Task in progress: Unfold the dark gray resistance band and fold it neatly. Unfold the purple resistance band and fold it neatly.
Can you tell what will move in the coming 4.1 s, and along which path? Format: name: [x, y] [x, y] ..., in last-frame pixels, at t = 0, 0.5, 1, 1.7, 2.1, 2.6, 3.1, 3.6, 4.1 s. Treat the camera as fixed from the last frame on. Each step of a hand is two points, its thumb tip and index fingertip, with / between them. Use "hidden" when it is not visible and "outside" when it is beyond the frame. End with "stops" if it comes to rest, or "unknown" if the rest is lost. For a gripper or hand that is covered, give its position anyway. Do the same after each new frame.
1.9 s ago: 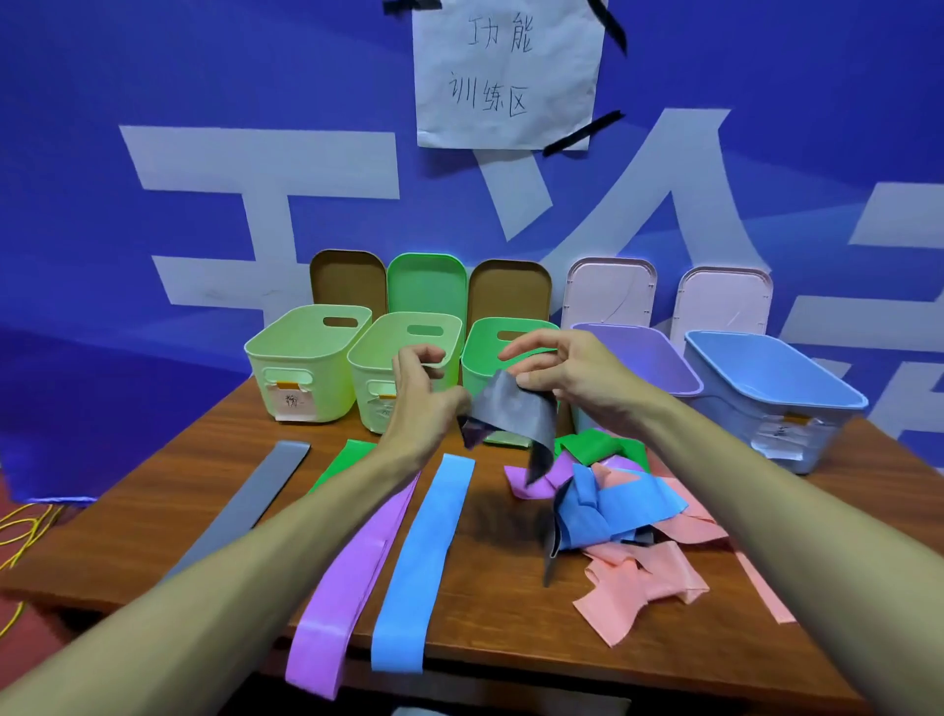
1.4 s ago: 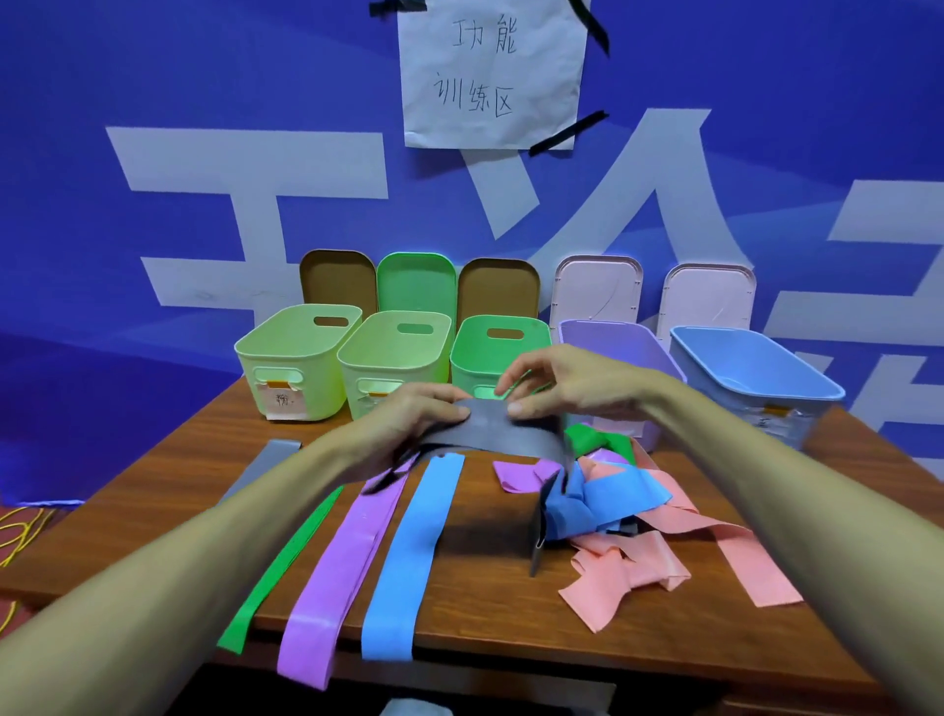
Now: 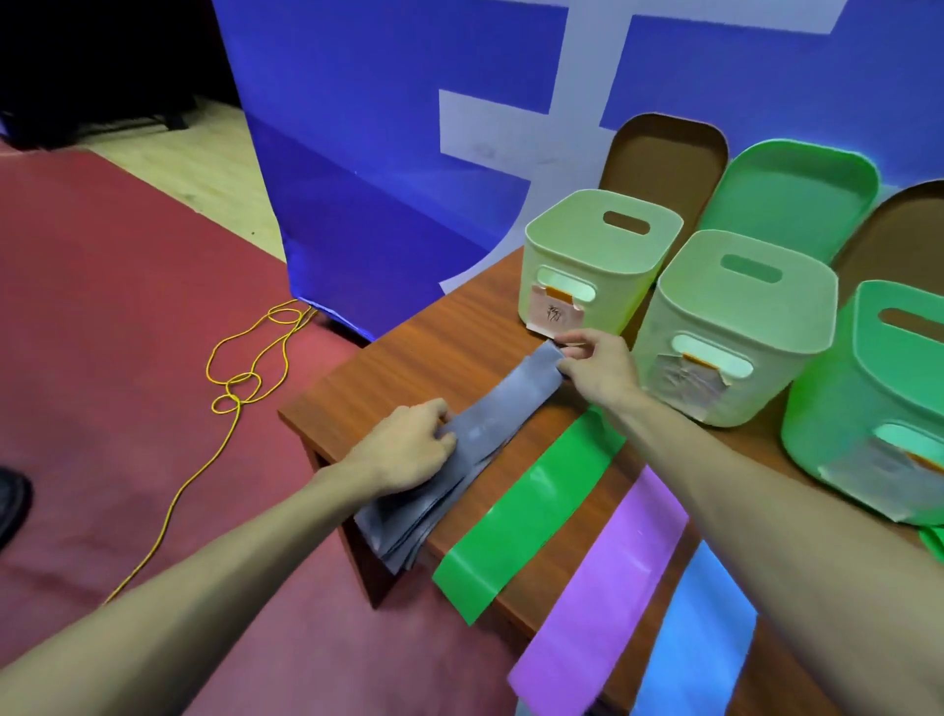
purple resistance band: [939, 610] [939, 610] [939, 610] [939, 610] outside outside outside outside [903, 486]
left hand: [451, 431]/[451, 434] [459, 450]/[489, 411] [646, 530]/[660, 505] [867, 613]/[902, 590] [940, 595]/[923, 587] outside outside outside [847, 521]/[848, 522]
right hand: [563, 371]/[550, 342] [559, 377]/[547, 357] [814, 500]/[799, 493] outside outside outside outside outside outside

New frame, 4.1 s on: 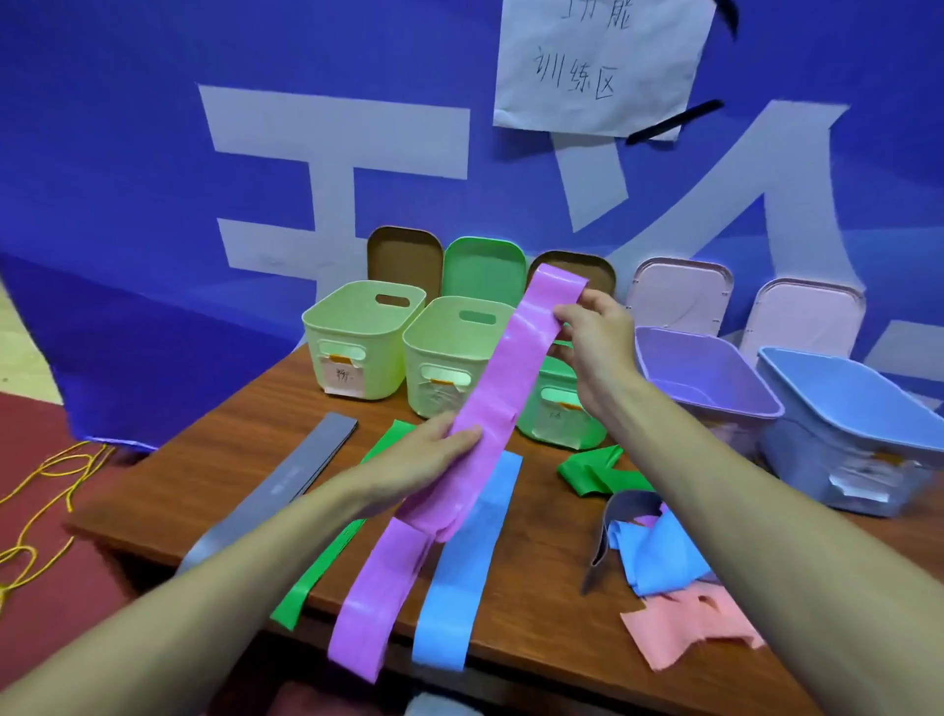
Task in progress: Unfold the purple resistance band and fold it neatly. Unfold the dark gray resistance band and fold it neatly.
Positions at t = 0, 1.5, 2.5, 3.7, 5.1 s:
purple resistance band: [494, 402] [403, 549] stops
dark gray resistance band: [612, 520] [612, 520] [668, 440] [467, 396] [304, 467]
left hand: [484, 432]/[492, 435] [417, 534]/[425, 524] [643, 374]/[642, 365] [447, 434]/[458, 433] [308, 486]/[329, 466]
right hand: [556, 320]/[552, 297] [542, 456]/[532, 459] [663, 414]/[652, 416] [518, 330]/[519, 309] [391, 431]/[385, 422]

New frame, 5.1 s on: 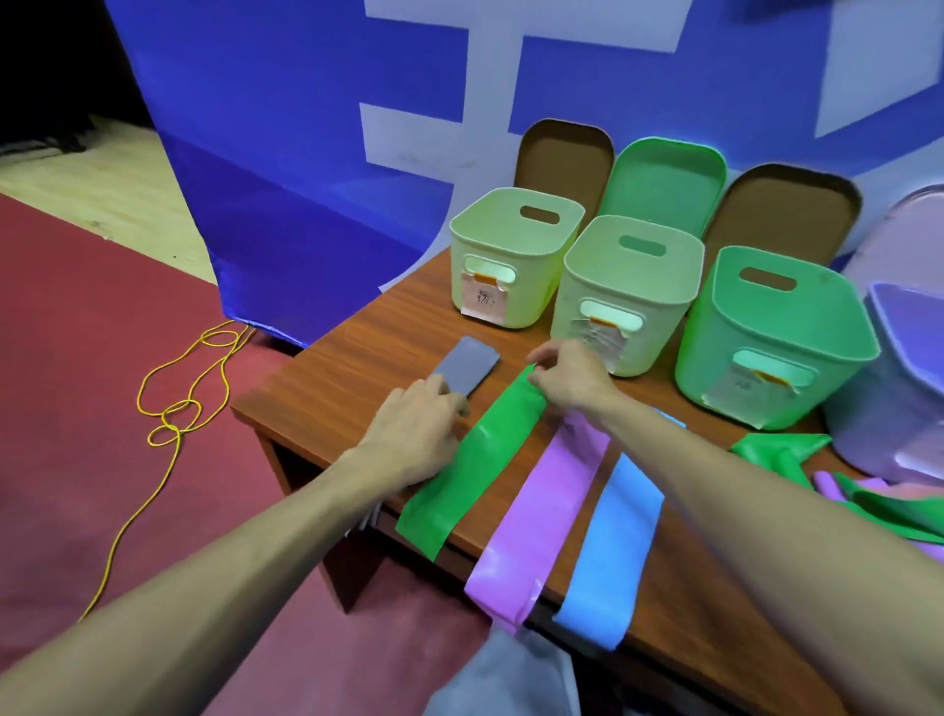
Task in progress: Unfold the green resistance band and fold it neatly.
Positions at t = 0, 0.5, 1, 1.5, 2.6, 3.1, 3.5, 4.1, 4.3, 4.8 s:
dark gray resistance band: [440, 396] [447, 441] stops
green resistance band: [779, 455] [779, 455] [784, 471] [826, 462] [777, 487] [883, 510] [871, 463] [753, 545] [716, 558] [691, 555]
left hand: [450, 421]/[470, 402] [715, 543]/[715, 530] [765, 530]/[767, 508] [761, 512]/[760, 487] [766, 488]/[768, 499] outside/[933, 364] [886, 236]/[833, 261] [745, 611]/[762, 605] [727, 617]/[721, 602] [704, 618]/[696, 537]
right hand: [536, 373]/[527, 361] [790, 492]/[776, 485] [813, 496]/[827, 496] [860, 448]/[831, 432] [877, 478]/[874, 480] [928, 383]/[838, 405] [884, 397]/[857, 378] [790, 446]/[766, 426] [737, 455]/[724, 448] [715, 465]/[740, 481]

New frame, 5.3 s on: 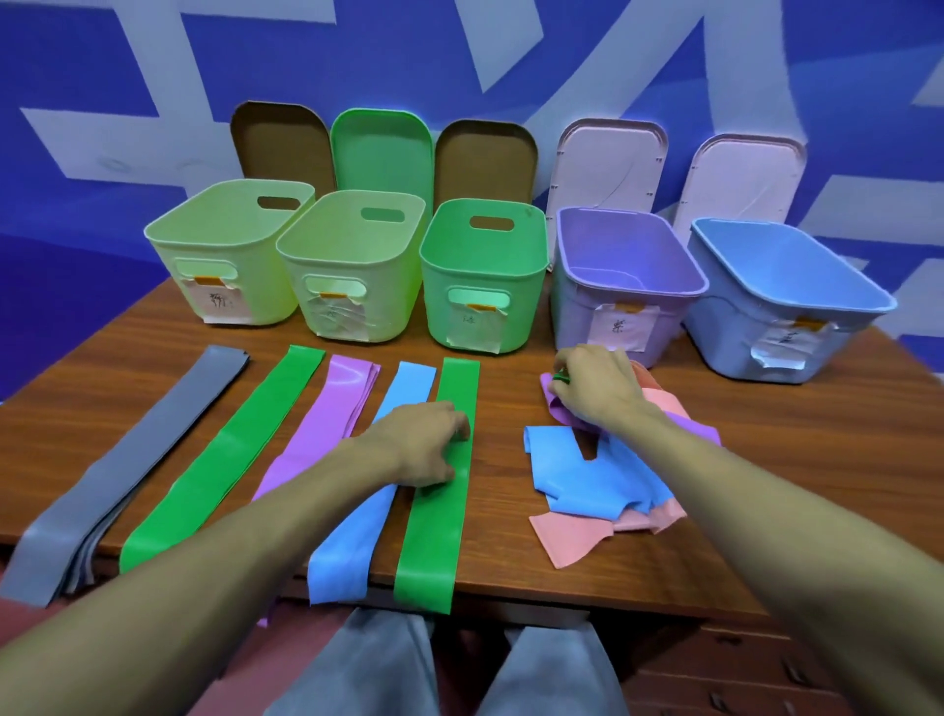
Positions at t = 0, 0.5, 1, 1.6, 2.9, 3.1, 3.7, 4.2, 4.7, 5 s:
green resistance band: [566, 378] [627, 360] [759, 201] [662, 326] [399, 370] [396, 377] [412, 466] [431, 460] [440, 464] [442, 478]
left hand: [459, 467]/[471, 426] [476, 452]/[470, 427] [622, 293]/[607, 246] [558, 338]/[564, 334] [445, 361]/[446, 318] [441, 426]/[438, 439] [428, 489]/[404, 503] [440, 501]/[421, 468] [446, 492]/[463, 433] [455, 479]/[465, 435]
right hand: [556, 372]/[560, 367] [630, 324]/[614, 324] [753, 165]/[732, 161] [638, 242]/[628, 236] [465, 189]/[457, 176] [468, 145]/[461, 132] [456, 301]/[454, 272] [455, 346]/[451, 326] [463, 360]/[459, 348] [473, 366]/[460, 354]

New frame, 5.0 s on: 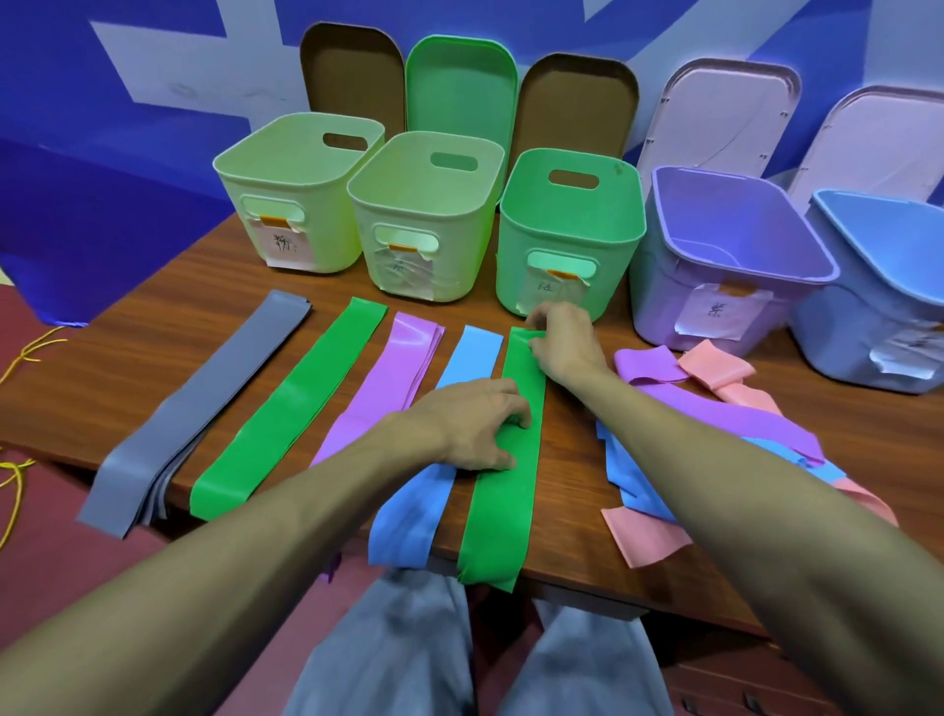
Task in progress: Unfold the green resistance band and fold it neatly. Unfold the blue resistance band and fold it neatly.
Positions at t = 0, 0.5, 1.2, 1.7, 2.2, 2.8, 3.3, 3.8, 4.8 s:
green resistance band: hidden hidden hidden hidden hidden hidden [469, 402] [280, 399] hidden
green resistance band: [509, 455] [509, 462] [508, 468] [508, 468] [508, 458] [513, 436] [459, 393] [237, 401] [285, 404]
left hand: [522, 457]/[534, 412] [515, 480]/[530, 416] [550, 451]/[549, 407] [565, 395]/[574, 388] [527, 409]/[525, 379] [527, 390]/[491, 332] [475, 411]/[498, 399] [245, 422]/[263, 398] [283, 426]/[285, 379]
right hand: [543, 337]/[530, 322] [524, 517]/[528, 515] [626, 467]/[614, 461] [667, 417]/[659, 411] [544, 342]/[538, 324] [551, 294]/[546, 292] [493, 194]/[498, 168] [341, 245]/[346, 231] [358, 298]/[363, 287]

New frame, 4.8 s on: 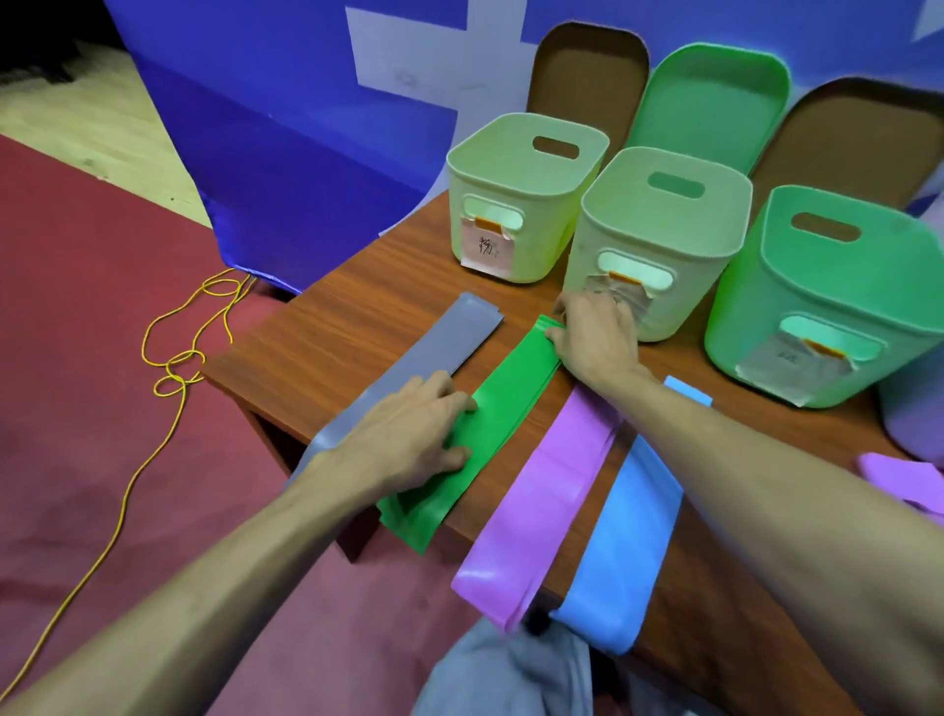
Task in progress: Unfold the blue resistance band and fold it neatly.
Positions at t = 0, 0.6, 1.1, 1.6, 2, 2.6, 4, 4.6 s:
blue resistance band: [906, 624] [906, 624] [906, 624] [919, 628] [939, 634] outside [650, 505] [632, 501]
left hand: [474, 448]/[479, 397] [714, 466]/[723, 449] [873, 544]/[865, 529] [876, 545]/[904, 543] [896, 562]/[913, 542] outside/[929, 444] [638, 555]/[639, 533] [619, 545]/[630, 465]
right hand: [555, 324]/[560, 312] [852, 461]/[836, 448] outside/[936, 589] outside/[943, 596] [936, 528]/outside outside [752, 387]/[753, 370] [715, 391]/[704, 383]

